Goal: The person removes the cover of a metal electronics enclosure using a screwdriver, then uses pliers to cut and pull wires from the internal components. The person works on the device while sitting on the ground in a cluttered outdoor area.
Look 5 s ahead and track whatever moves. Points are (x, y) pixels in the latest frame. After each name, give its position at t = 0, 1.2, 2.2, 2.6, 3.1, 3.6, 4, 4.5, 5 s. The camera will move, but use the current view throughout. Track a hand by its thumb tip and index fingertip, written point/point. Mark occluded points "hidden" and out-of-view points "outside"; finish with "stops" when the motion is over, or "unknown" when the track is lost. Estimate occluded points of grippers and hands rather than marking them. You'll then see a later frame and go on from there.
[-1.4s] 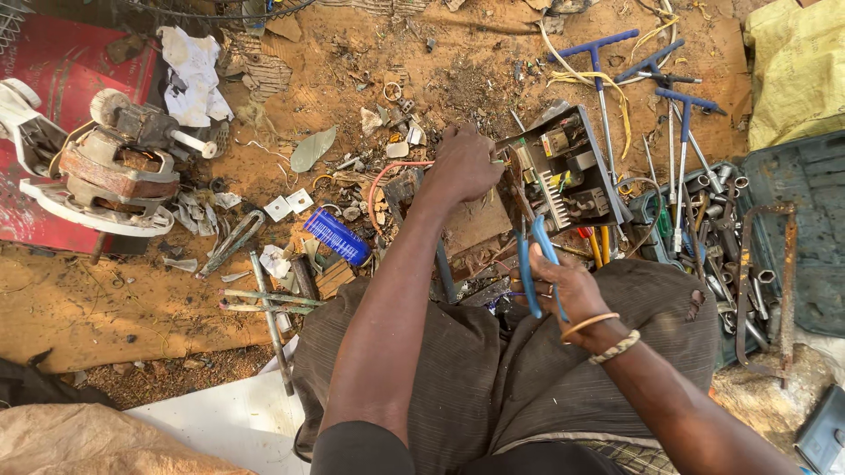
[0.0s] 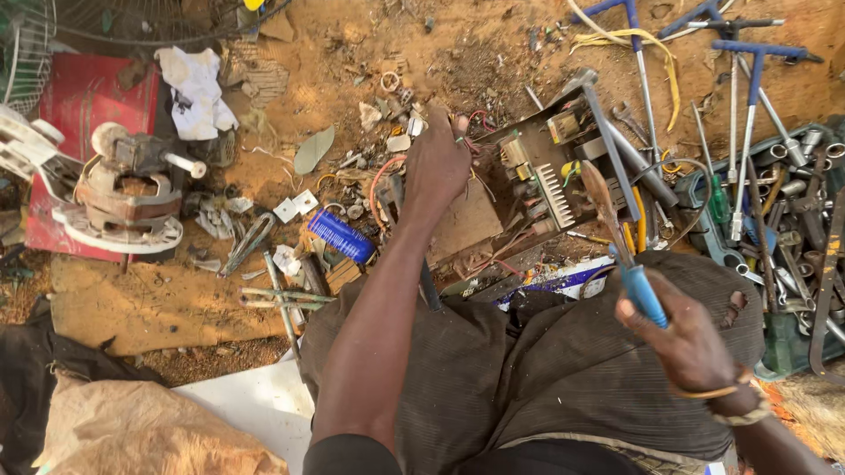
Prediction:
blue-handled cutting pliers: (623, 257) (519, 244) (520, 240) (532, 260) (680, 142) (596, 45) (570, 74) (596, 54) (581, 50)
bundle of colored wires: (475, 127) (496, 127) (495, 133) (481, 128) (486, 127) (499, 114) (498, 115) (487, 112) (484, 116)
left hand: (464, 137)/(451, 133) (486, 119)/(475, 115) (488, 114)/(478, 114) (471, 117)/(460, 113) (478, 133)/(465, 119) (491, 117)/(475, 110) (491, 112)/(479, 110) (484, 116)/(467, 108) (481, 120)/(465, 113)
right hand: (622, 306)/(627, 289) (514, 246)/(508, 266) (517, 226)/(506, 265) (524, 275)/(532, 303) (711, 199)/(733, 161) outside/(587, 8) (582, 33)/(563, 17) (632, 12)/(598, 9) (601, 22)/(568, 11)

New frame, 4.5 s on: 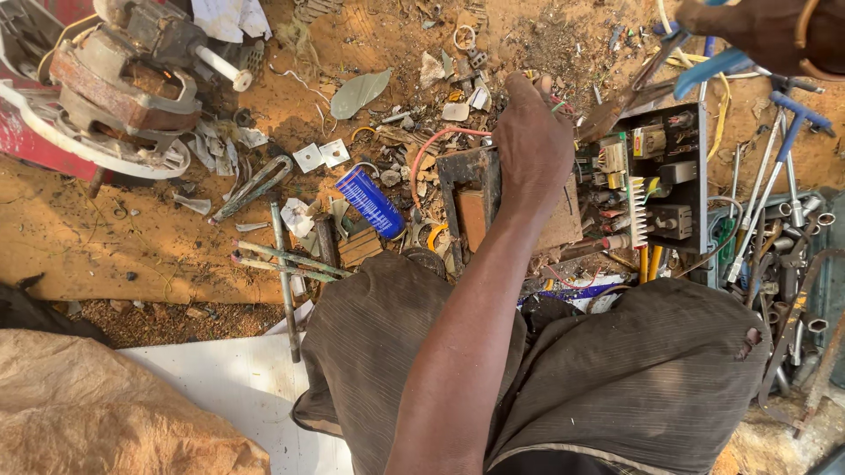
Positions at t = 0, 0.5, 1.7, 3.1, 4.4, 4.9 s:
blue-handled cutting pliers: (663, 73) (647, 64) (780, 273) (608, 158) (632, 125) (617, 140)
bundle of colored wires: (560, 103) (557, 107) (543, 71) (511, 102) (529, 91) (505, 138)
left hand: (554, 107)/(540, 93) (551, 110)/(538, 98) (511, 36)/(509, 55) (477, 47)/(481, 72) (493, 44)/(504, 65) (472, 105)/(475, 103)
right hand: (715, 41)/(681, 27) (678, 42)/(646, 19) (738, 309)/(722, 286) (649, 197)/(670, 142) (688, 157)/(698, 101) (654, 171)/(645, 116)

